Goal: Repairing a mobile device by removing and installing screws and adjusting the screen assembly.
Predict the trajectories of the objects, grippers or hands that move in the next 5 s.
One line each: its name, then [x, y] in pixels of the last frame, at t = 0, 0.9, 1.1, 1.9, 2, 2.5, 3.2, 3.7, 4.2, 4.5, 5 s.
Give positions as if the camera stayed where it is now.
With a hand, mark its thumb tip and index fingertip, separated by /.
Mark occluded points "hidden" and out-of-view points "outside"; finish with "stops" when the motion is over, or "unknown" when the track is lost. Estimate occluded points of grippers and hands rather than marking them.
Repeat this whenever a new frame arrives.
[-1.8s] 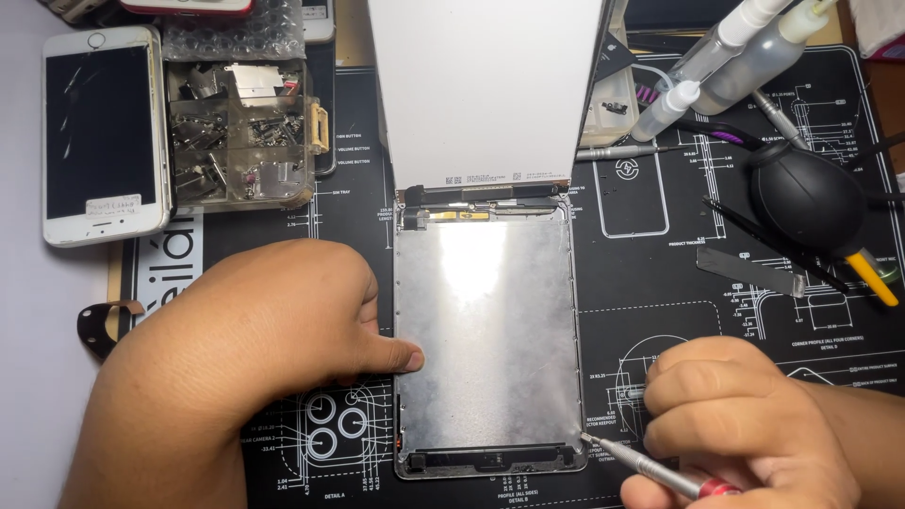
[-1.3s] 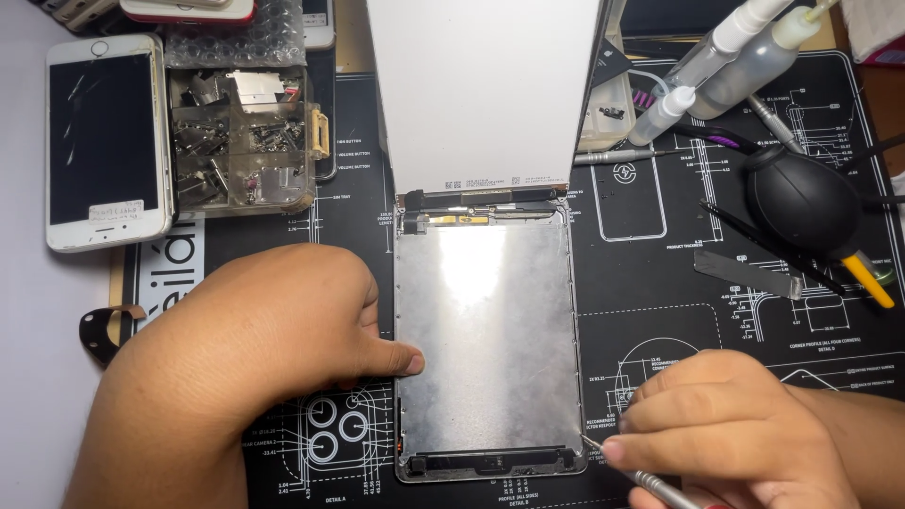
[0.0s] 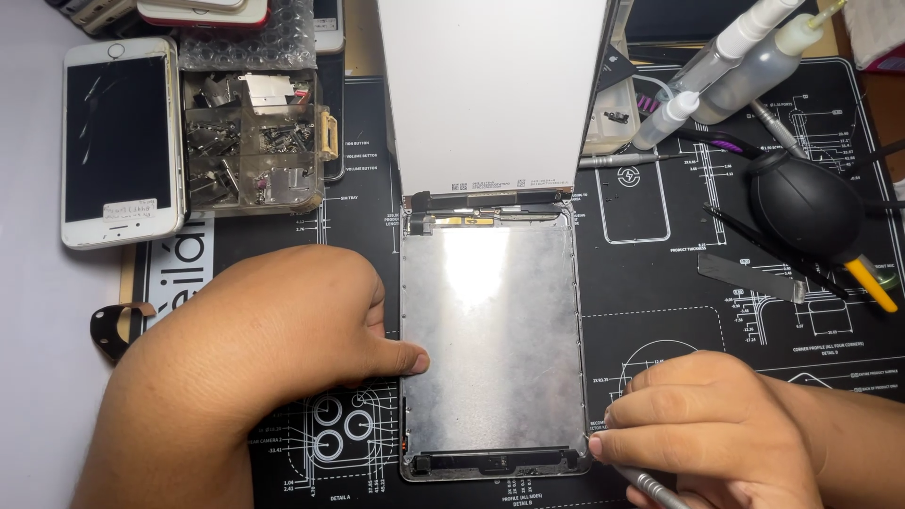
silver precision screwdriver with red cap: [655, 489] [700, 458] [786, 270] [754, 183] [752, 182] [760, 180] [767, 181] [768, 184] [757, 196] stops
left hand: [419, 369]/[335, 369] [425, 321]/[344, 386] [428, 317]/[344, 388] [431, 321]/[350, 387] stops
right hand: [620, 478]/[601, 445] [659, 455]/[625, 422] [788, 267]/[739, 274] [738, 184]/[847, 107] [739, 182]/[843, 108] [745, 179]/[859, 103] [742, 170]/[864, 105] [739, 174]/[858, 106] [720, 183]/[840, 111] [709, 189]/[821, 121] [714, 183]/[824, 116]

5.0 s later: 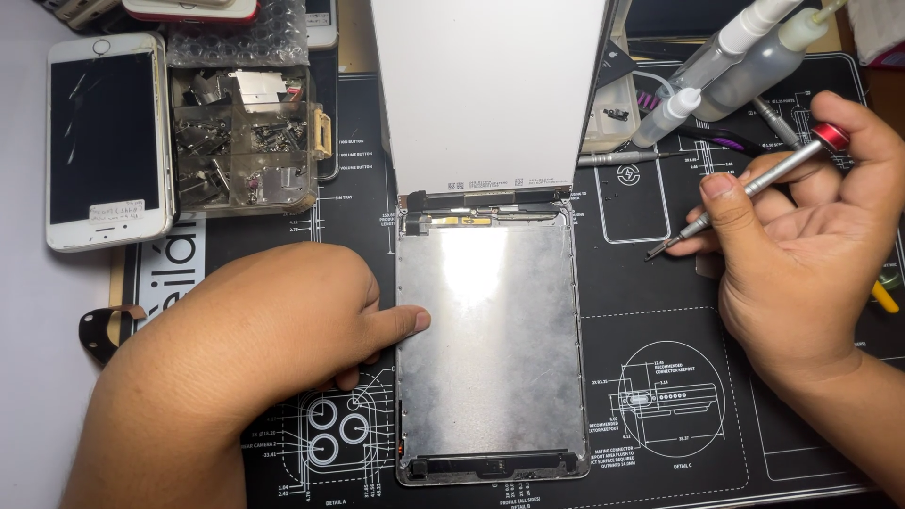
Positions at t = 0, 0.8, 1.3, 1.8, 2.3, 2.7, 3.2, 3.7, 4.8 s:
silver precision screwdriver with red cap: [749, 191] [779, 223] [760, 237] [661, 189] [651, 180] [637, 182] stops
left hand: [428, 320]/[343, 388] [434, 320]/[337, 384] [429, 326]/[334, 385] stops
right hand: [712, 180]/[824, 112] [740, 207]/[894, 141] [680, 211]/[750, 207] [602, 183]/[745, 130] [594, 174]/[714, 118] [584, 180]/[694, 118] [598, 185]/[677, 142] [642, 183]/[682, 135] [631, 191]/[662, 139]

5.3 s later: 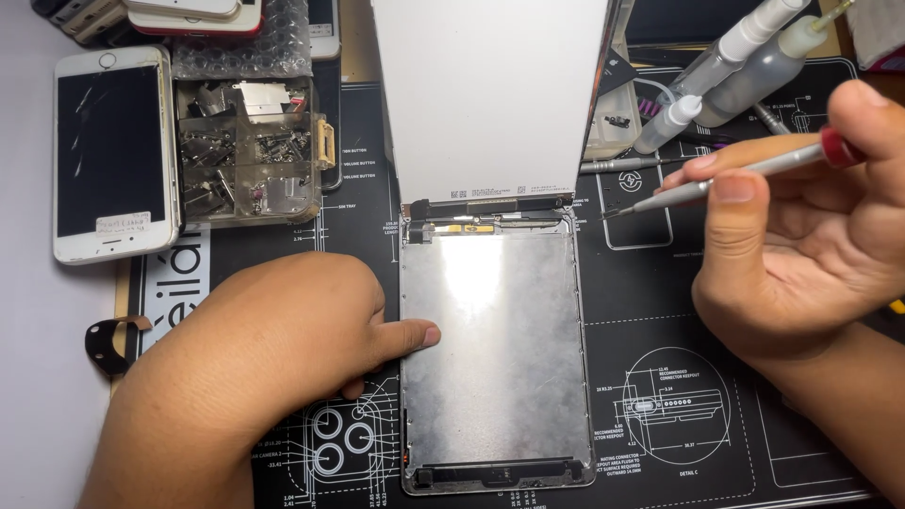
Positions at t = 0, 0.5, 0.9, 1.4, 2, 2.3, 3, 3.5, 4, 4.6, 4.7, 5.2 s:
silver precision screwdriver with red cap: [728, 180] [708, 168] [692, 174] [692, 173] [682, 171] [682, 163] [690, 161] [682, 157] [686, 155] [653, 236] [656, 235] [654, 242]
small translucent dropper bottle with white tip: [666, 124] [666, 124] [666, 124] [666, 124] [666, 124] [666, 124] [666, 124] [666, 124] [666, 124] [644, 154] stops
right hand: [741, 170]/[855, 97] [711, 139]/[770, 74] [688, 142]/[735, 85] [684, 143]/[741, 83] [671, 146]/[738, 84] [669, 144]/[735, 78] [708, 137]/[764, 64] [697, 126]/[736, 61] [700, 123]/[745, 60] [654, 204]/[680, 131] [661, 202]/[685, 131] [652, 212]/[682, 142]

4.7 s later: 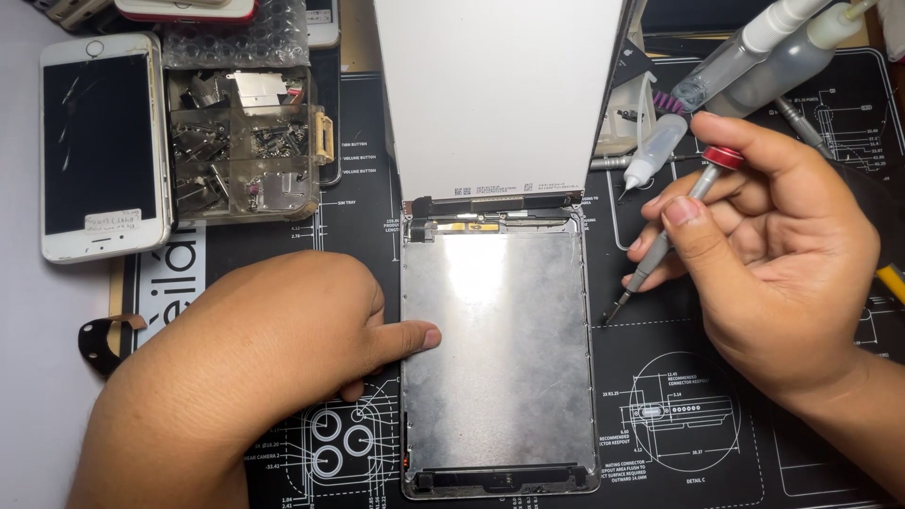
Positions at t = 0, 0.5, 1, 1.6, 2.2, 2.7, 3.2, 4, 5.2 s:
silver precision screwdriver with red cap: [667, 236] [665, 244] [655, 244] [659, 232] [682, 258] [662, 274] [657, 273] [638, 336] [629, 339]
right hand: [674, 202]/[702, 126] [664, 212]/[698, 138] [660, 214]/[674, 138] [662, 202]/[680, 131] [662, 240]/[734, 165] [628, 271]/[712, 202] [619, 272]/[702, 204] [616, 345]/[644, 341] [642, 369]/[649, 357]

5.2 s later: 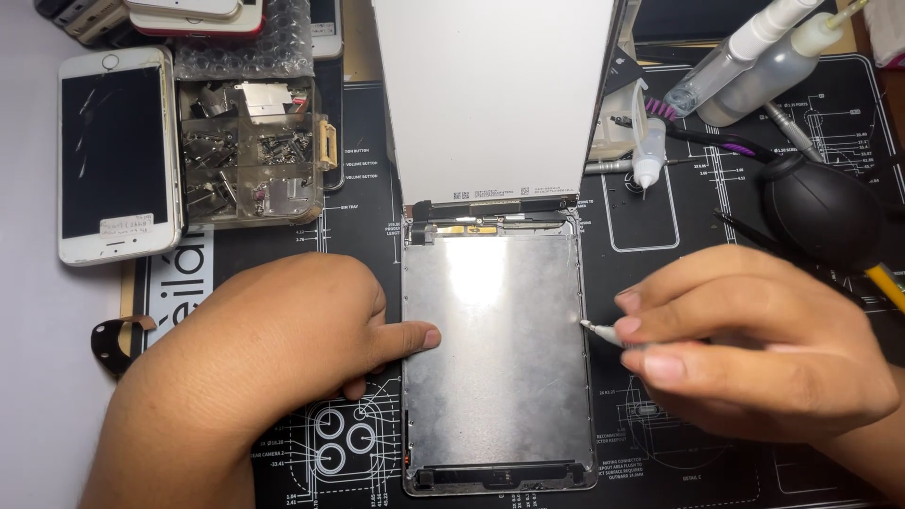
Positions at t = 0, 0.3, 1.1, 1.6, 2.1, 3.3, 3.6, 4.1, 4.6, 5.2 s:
silver precision screwdriver with red cap: [625, 339] [630, 330] [732, 185] [727, 182] [724, 188] [715, 170] [716, 179] [706, 184] [718, 189] [671, 233]
right hand: [639, 368]/[644, 357] [630, 340]/[650, 325] [729, 166]/[805, 97] [726, 150]/[784, 87] [733, 155]/[788, 84] [741, 139]/[780, 66] [733, 142]/[786, 68] [698, 153]/[758, 87] [714, 156]/[786, 88] [649, 219]/[748, 166]

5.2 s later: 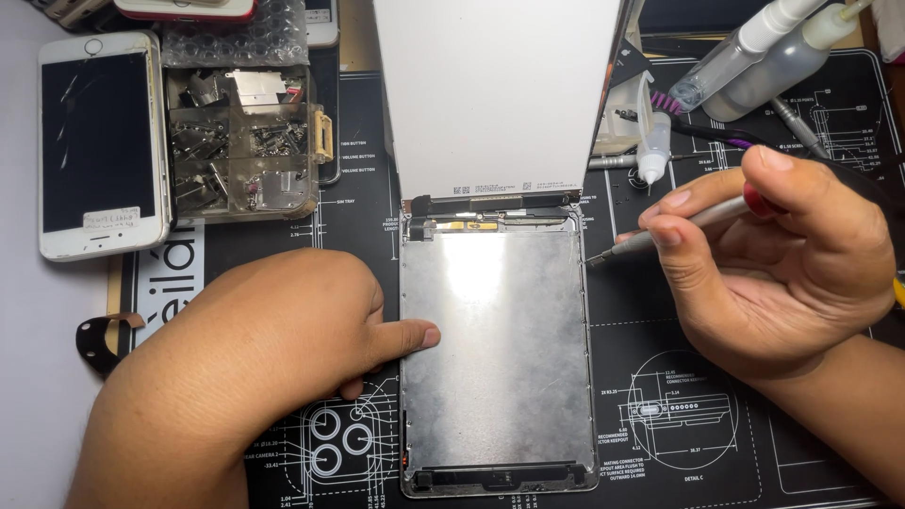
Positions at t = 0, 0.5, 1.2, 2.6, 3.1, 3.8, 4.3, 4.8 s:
silver precision screwdriver with red cap: [682, 228] [662, 229] [647, 233] [649, 238] [641, 244] [686, 249] [703, 184] [689, 181]
right hand: [658, 213]/[766, 158] [638, 214]/[733, 167] [614, 222]/[681, 184] [639, 222]/[677, 196] [623, 242]/[666, 213] [669, 251]/[775, 216] [691, 164]/[768, 88] [674, 168]/[746, 87]

